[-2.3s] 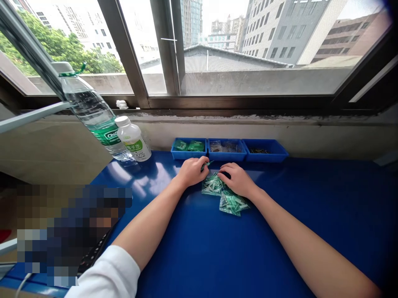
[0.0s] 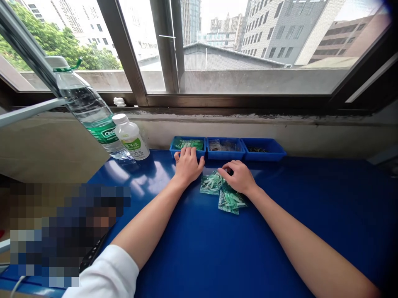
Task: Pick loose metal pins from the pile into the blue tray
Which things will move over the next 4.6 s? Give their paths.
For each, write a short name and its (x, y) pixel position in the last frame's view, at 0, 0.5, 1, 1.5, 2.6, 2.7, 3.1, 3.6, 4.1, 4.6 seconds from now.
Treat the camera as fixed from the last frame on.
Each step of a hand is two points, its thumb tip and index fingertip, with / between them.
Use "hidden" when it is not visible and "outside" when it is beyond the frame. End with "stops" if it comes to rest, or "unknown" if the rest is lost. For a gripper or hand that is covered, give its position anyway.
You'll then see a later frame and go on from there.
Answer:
small green packet of pins: (220, 176) (221, 176) (228, 167) (222, 167) (188, 130) (191, 136) (190, 144) stops
small green packet of pins: (210, 185) (210, 185) (210, 185) (210, 185) (210, 185) (210, 185) (210, 185) (210, 185) (210, 179) (217, 172)
left hand: (202, 157)/(197, 150) (205, 159)/(203, 149) (216, 170)/(215, 167) (215, 175)/(223, 167) (195, 153)/(189, 136) (198, 154)/(195, 142) (200, 158)/(197, 148) (199, 158)/(197, 148) (200, 159)/(197, 148) (197, 159)/(195, 143)
right hand: (219, 169)/(223, 173) (218, 173)/(229, 177) (231, 156)/(233, 162) (228, 158)/(229, 160) (219, 168)/(218, 172) (219, 168)/(218, 172) (218, 170)/(217, 173) (213, 181)/(212, 172) (213, 183)/(212, 168) (220, 168)/(220, 168)

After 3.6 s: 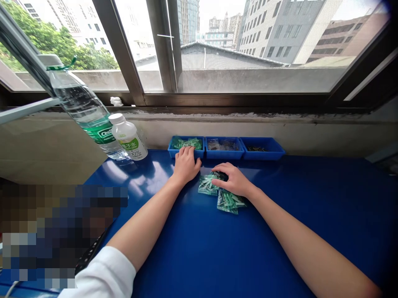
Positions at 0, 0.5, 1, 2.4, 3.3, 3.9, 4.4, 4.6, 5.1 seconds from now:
small green packet of pins: (208, 185) (209, 178) (215, 172) (217, 164) (192, 144) (188, 144) stops
left hand: (198, 158)/(196, 147) (199, 158)/(196, 147) (196, 158)/(193, 143) (215, 163)/(215, 160) (186, 148)/(188, 148) (190, 153)/(188, 149) (197, 156)/(195, 146) (204, 163)/(207, 153) (213, 171)/(220, 164)
right hand: (212, 181)/(210, 172) (212, 183)/(211, 168) (218, 167)/(219, 167) (223, 163)/(224, 160) (222, 161)/(219, 164) (218, 167)/(217, 167) (215, 174)/(213, 167) (216, 175)/(214, 166) (219, 170)/(220, 168)

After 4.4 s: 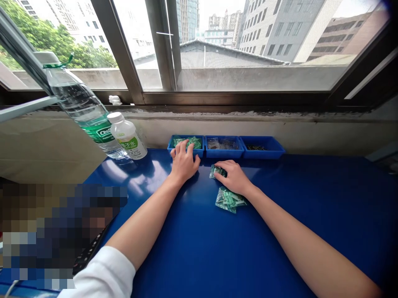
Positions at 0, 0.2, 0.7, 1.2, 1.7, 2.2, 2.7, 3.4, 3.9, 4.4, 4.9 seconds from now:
small green packet of pins: (216, 172) (218, 171) (220, 170) (216, 167) (215, 164) (205, 150) (180, 130) (181, 138) stops
left hand: (196, 155)/(195, 145) (204, 162)/(207, 152) (213, 170)/(220, 164) (215, 167)/(218, 154) (212, 161)/(215, 160) (201, 151)/(203, 148) (191, 150)/(184, 133) (191, 153)/(184, 141) (198, 154)/(193, 142) (238, 205)/(236, 185) (241, 212)/(245, 196)
right hand: (215, 173)/(213, 166) (215, 174)/(214, 165) (219, 169)/(220, 167) (218, 168)/(219, 165) (219, 167)/(218, 165) (218, 167)/(216, 162) (217, 169)/(215, 164) (216, 172)/(213, 166) (212, 176)/(214, 180) (224, 162)/(223, 167) (236, 152)/(235, 156)

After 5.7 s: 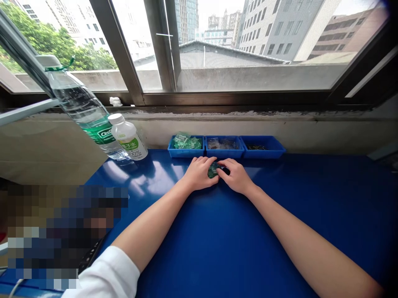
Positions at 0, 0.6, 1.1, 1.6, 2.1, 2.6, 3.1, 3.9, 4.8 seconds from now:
small green packet of pins: (214, 170) (219, 167) (203, 147) (181, 142) (182, 141) (182, 141) (182, 141) (182, 141) hidden
small green packet of pins: (212, 174) (209, 175) (206, 176) (206, 176) (206, 176) (206, 176) (206, 176) (217, 169) (195, 141)
left hand: (217, 175)/(217, 158) (221, 176)/(221, 160) (205, 154)/(200, 145) (182, 147)/(181, 141) (184, 148)/(184, 146) (187, 149)/(183, 141) (191, 152)/(186, 141) (214, 166)/(216, 169) (198, 152)/(194, 141)
right hand: (218, 169)/(216, 165) (222, 164)/(224, 154) (226, 158)/(226, 153) (221, 163)/(219, 162) (212, 180)/(208, 169) (209, 189)/(204, 172) (212, 180)/(206, 177) (219, 166)/(216, 165) (215, 173)/(216, 155)

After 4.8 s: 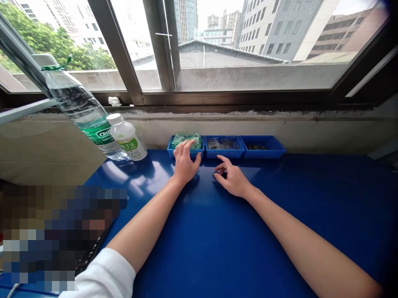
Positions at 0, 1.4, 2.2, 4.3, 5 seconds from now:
blue plastic tray: (187, 147) (187, 147) (187, 147) (179, 158) (217, 164)
left hand: (198, 153)/(194, 141) (200, 158)/(197, 145) (144, 176)/(120, 178) (163, 152)/(162, 153) (196, 158)/(191, 164)
right hand: (216, 174)/(216, 155) (215, 177)/(210, 164) (213, 178)/(209, 165) (213, 175)/(210, 166) (225, 167)/(234, 150)

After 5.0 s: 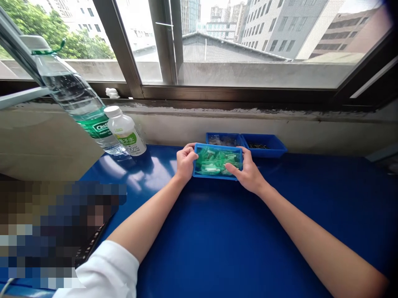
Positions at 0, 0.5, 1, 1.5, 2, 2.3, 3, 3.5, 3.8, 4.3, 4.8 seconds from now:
blue plastic tray: (218, 161) (233, 162) (234, 162) (231, 168) (232, 169) (232, 169) (234, 174) (235, 173) (236, 170) (235, 171) (182, 132)
left hand: (196, 155)/(192, 161) (221, 172)/(211, 165) (219, 176)/(211, 160) (220, 181)/(212, 145) (220, 191)/(215, 147) (220, 184)/(216, 148) (218, 198)/(217, 161) (220, 190)/(216, 155) (220, 189)/(218, 151) (217, 173)/(217, 154) (164, 140)/(168, 141)
right hand: (226, 165)/(235, 148) (235, 170)/(254, 154) (235, 172)/(257, 148) (235, 179)/(249, 161) (234, 190)/(245, 159) (242, 185)/(245, 159) (239, 187)/(239, 162) (239, 188)/(245, 161) (241, 184)/(249, 160) (240, 187)/(247, 160) (243, 185)/(249, 153)

